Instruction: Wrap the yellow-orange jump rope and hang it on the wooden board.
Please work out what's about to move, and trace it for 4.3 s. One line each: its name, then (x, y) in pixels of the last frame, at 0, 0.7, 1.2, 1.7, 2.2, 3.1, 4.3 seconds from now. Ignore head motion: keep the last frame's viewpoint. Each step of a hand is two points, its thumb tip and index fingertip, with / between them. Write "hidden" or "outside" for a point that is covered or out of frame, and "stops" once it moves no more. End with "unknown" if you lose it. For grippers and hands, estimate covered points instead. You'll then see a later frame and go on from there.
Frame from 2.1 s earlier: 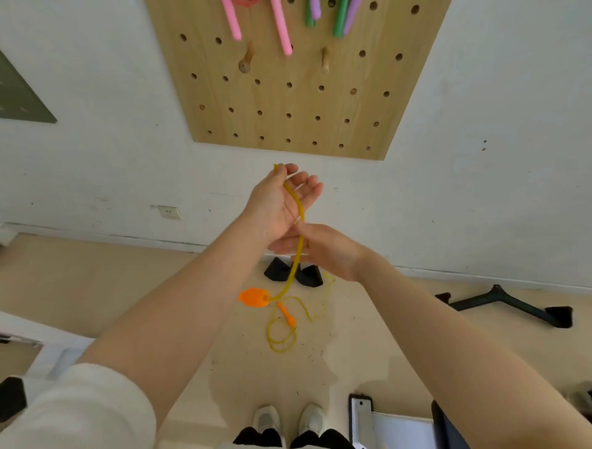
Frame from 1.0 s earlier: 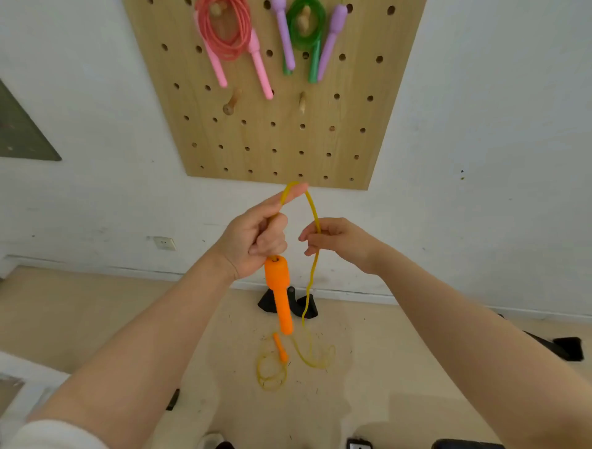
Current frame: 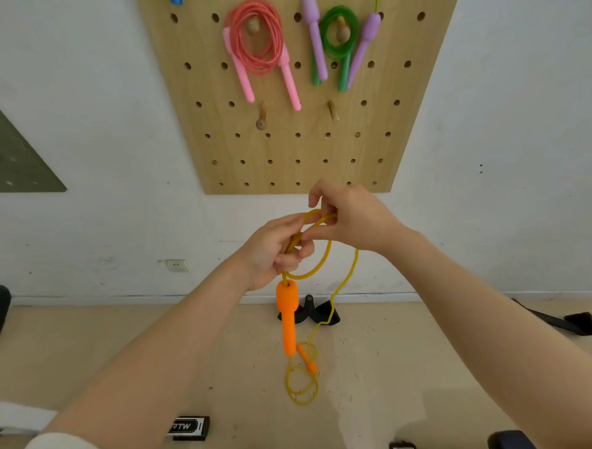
yellow jump rope with orange handles: (310, 270) (277, 257) (239, 246) (269, 274) (282, 264) (269, 275) (238, 261)
left hand: (301, 218)/(324, 219) (248, 198)/(255, 219) (208, 209)/(228, 201) (275, 245)/(294, 243) (255, 202)/(282, 216) (284, 252)/(278, 273) (251, 246)/(253, 249)
right hand: (298, 233)/(312, 206) (273, 199)/(287, 218) (322, 268)/(318, 276) (277, 264)/(286, 239) (287, 203)/(303, 216) (280, 267)/(276, 228) (251, 281)/(260, 289)

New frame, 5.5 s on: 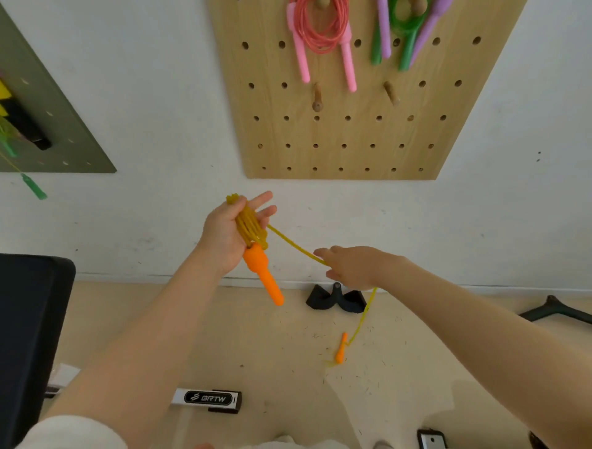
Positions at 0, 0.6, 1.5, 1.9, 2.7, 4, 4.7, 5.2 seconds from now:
yellow jump rope with orange handles: (251, 230) (349, 242) (315, 197) (339, 216) (288, 190) (381, 201) (458, 251) (441, 212)
left hand: (248, 197)/(260, 202) (353, 215)/(346, 232) (325, 213)/(325, 213) (334, 204)/(344, 210) (290, 167)/(296, 173) (389, 169)/(395, 170) (448, 230)/(462, 254) (452, 181)/(444, 205)
right hand: (325, 272)/(318, 256) (356, 191)/(370, 201) (331, 221)/(326, 224) (340, 201)/(360, 184) (306, 229)/(314, 231) (390, 218)/(397, 237) (467, 230)/(473, 230) (434, 217)/(447, 235)

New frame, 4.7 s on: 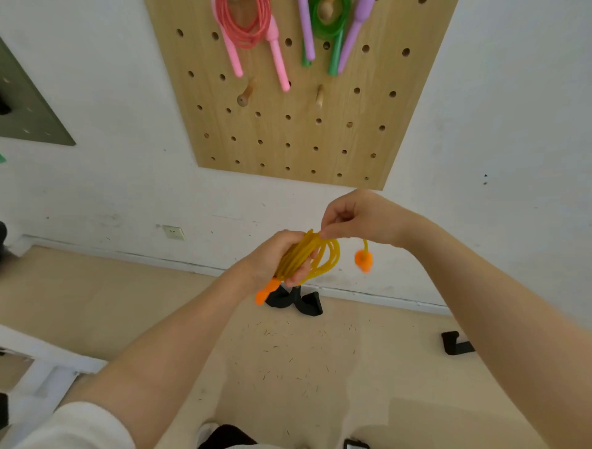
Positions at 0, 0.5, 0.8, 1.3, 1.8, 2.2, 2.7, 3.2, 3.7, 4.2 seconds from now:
yellow jump rope with orange handles: (308, 256) (300, 216) (271, 183) (223, 131) (182, 60) outside outside outside outside outside
left hand: (308, 235)/(314, 260) (291, 184)/(282, 207) (256, 161)/(249, 182) (217, 115)/(211, 133) (158, 46)/(167, 56) outside outside outside outside outside
right hand: (316, 236)/(322, 237) (313, 222)/(317, 241) (281, 198)/(270, 199) (234, 120)/(215, 138) (193, 65)/(193, 59) outside outside outside outside outside

